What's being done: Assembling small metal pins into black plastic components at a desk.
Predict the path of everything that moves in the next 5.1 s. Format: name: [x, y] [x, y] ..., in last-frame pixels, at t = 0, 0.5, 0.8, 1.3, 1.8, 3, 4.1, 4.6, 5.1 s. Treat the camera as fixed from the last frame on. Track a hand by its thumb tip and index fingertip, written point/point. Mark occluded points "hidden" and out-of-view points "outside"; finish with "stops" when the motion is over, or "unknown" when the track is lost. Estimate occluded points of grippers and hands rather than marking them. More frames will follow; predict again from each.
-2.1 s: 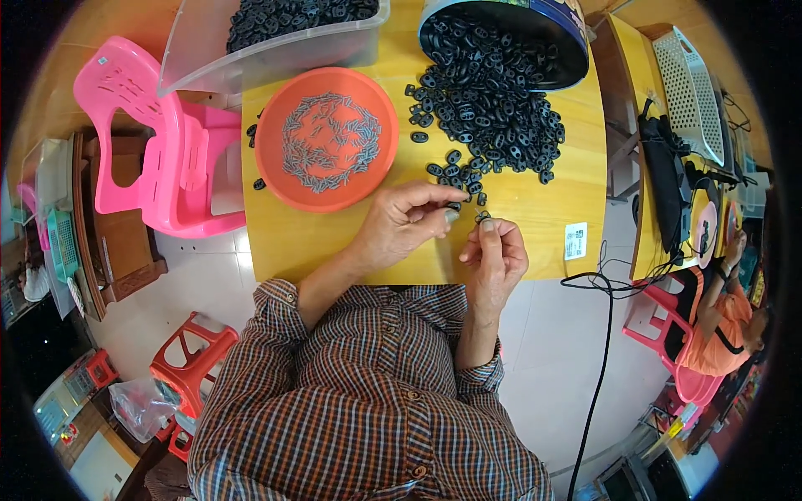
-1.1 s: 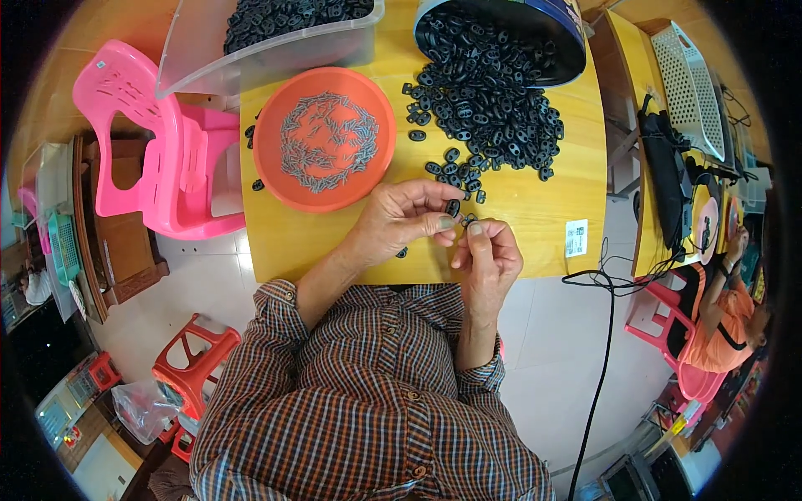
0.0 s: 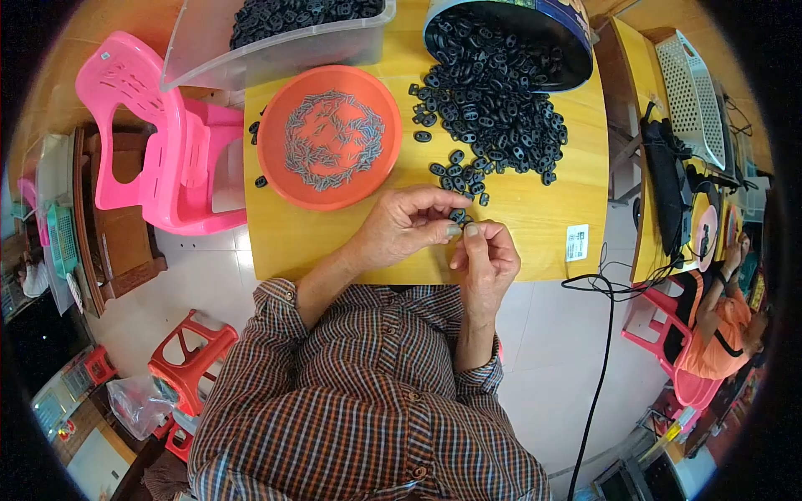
black oval plastic shell: [456, 215] [456, 216] [456, 216] [451, 222] [448, 227] [422, 231] stops
left hand: [449, 229]/[465, 202] [449, 230]/[464, 203] [452, 231]/[465, 205] [444, 234]/[457, 211] [442, 239]/[453, 217] [418, 239]/[423, 221] unknown
right hand: [473, 227]/[470, 233] [472, 226]/[468, 230] [471, 225]/[467, 229] [466, 229]/[462, 233] [460, 234]/[456, 236] [463, 220]/[463, 223] [452, 213]/[451, 215] stops

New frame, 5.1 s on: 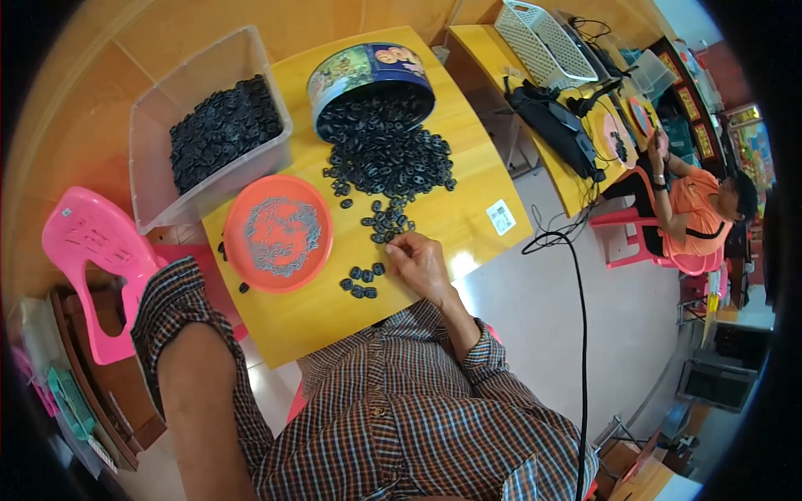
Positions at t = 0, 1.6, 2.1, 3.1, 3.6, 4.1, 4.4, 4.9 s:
small black plastic insert: hidden [402, 229] [393, 242] [386, 244] [386, 248] [378, 257] [378, 251] [383, 246]
right hand: [391, 246]/[393, 247] [409, 234]/[412, 229] [401, 247]/[407, 246] [395, 246]/[394, 252] [390, 252]/[389, 255] [381, 256]/[383, 261] [383, 251]/[387, 257] [387, 248]/[391, 252]

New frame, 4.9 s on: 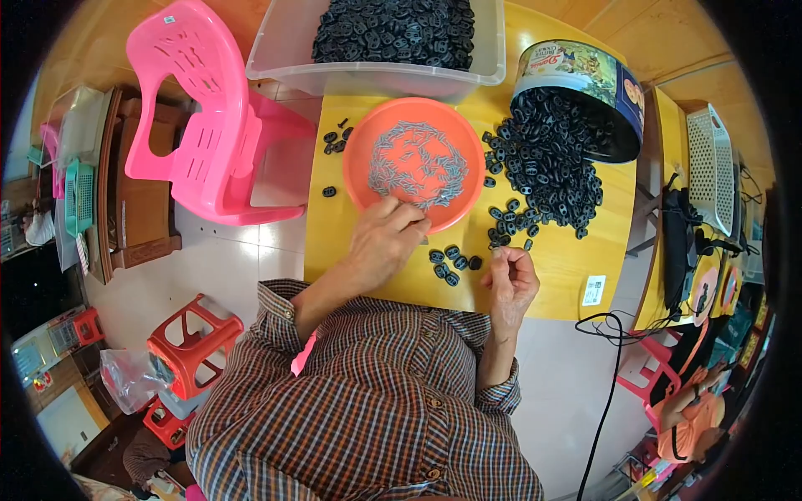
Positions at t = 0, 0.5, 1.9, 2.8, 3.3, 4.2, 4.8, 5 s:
small black plastic insert: [495, 247] [491, 246] [494, 248] [497, 250] [499, 250] [513, 256] stops
left hand: [420, 241]/[424, 223] [431, 242]/[432, 209] [437, 237]/[439, 211] [433, 233]/[434, 225] [448, 236]/[452, 230] [498, 246]/[503, 244] stops
right hand: [499, 252]/[498, 257] [497, 252]/[494, 257] [499, 254]/[494, 259] [503, 254]/[498, 259] [503, 256]/[498, 261] [518, 263]/[511, 266] stops

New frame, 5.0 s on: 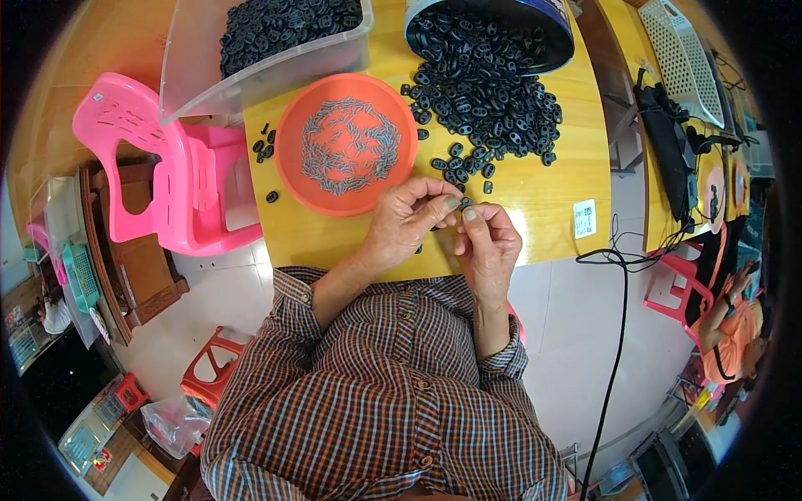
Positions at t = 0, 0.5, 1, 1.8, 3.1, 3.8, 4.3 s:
small black plastic insert: [465, 204] [465, 205] [467, 205] [468, 206] [492, 202] [494, 203] [486, 204]
left hand: [448, 200]/[455, 197] [448, 200]/[453, 200] [455, 200]/[459, 199] [453, 197]/[458, 198] [457, 199]/[457, 183] [468, 202]/[473, 184] [461, 202]/[472, 178]
right hand: [472, 211]/[466, 215] [467, 215]/[467, 220] [472, 213]/[470, 216] [473, 211]/[470, 216] [500, 207]/[495, 215] [502, 208]/[497, 216] [494, 209]/[488, 216]

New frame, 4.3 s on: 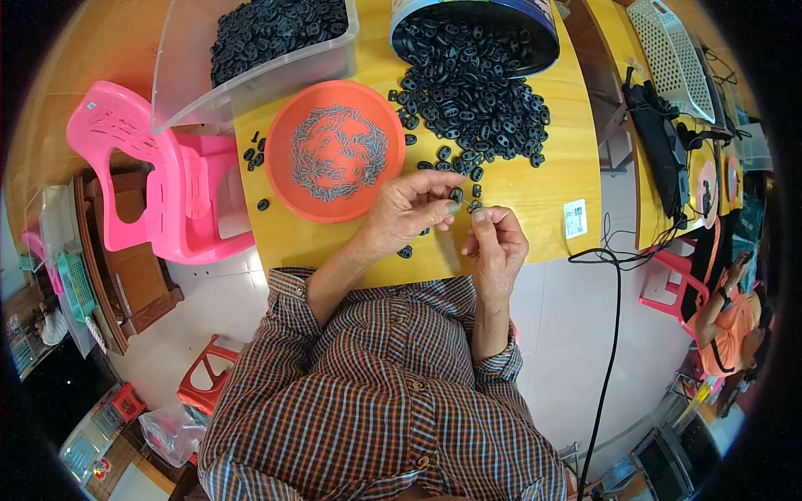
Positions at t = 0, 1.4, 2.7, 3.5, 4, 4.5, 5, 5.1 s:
black oval plastic shell: [456, 195] [461, 202] [448, 211] [443, 207] [449, 209] stops
left hand: [450, 206]/[461, 181] [452, 214]/[463, 190] [445, 222]/[457, 202] [440, 217]/[450, 194] [443, 223]/[452, 197] stops
right hand: [483, 212]/[477, 219] [477, 215]/[476, 223] [465, 220]/[464, 227] [459, 218]/[458, 202] [458, 222]/[464, 202] [460, 226]/[467, 211] [460, 222]/[464, 206] [461, 220]/[465, 205]

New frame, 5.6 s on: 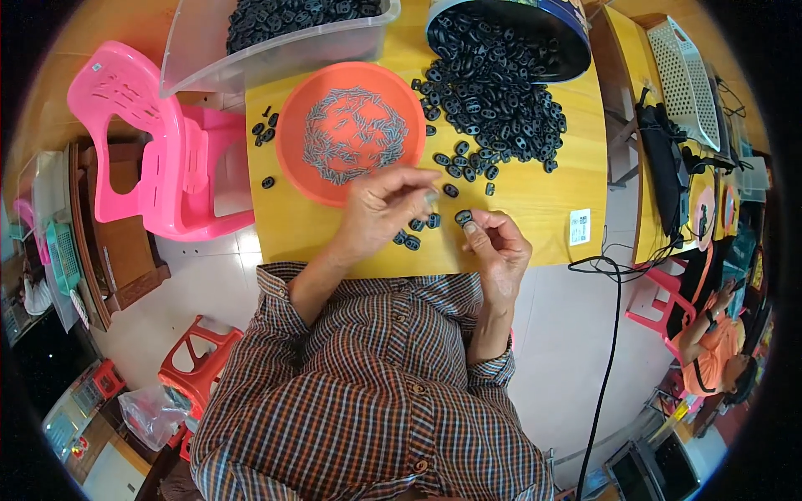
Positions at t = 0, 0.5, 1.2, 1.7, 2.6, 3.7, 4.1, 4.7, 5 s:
black oval plastic shell: [464, 218] [434, 231] [433, 232] [433, 232] [433, 232] [433, 232] hidden hidden hidden
black oval plastic shell: [450, 190] [450, 190] [450, 190] [450, 190] [450, 190] [451, 192] [468, 201] [458, 212] [463, 206]
left hand: [428, 197]/[438, 179] [409, 185]/[415, 168] [415, 193]/[420, 176] [436, 211]/[445, 198] [429, 207]/[436, 204] [426, 213]/[431, 206] [430, 209]/[436, 204] [436, 210]/[444, 201] [434, 209]/[442, 200]
right hand: [471, 226]/[472, 216] [448, 236]/[451, 232] [493, 198]/[501, 197] [489, 202]/[493, 202] [447, 219]/[454, 209] [461, 199]/[464, 189] [479, 202]/[467, 204] [470, 214]/[465, 211] [473, 205]/[466, 205]

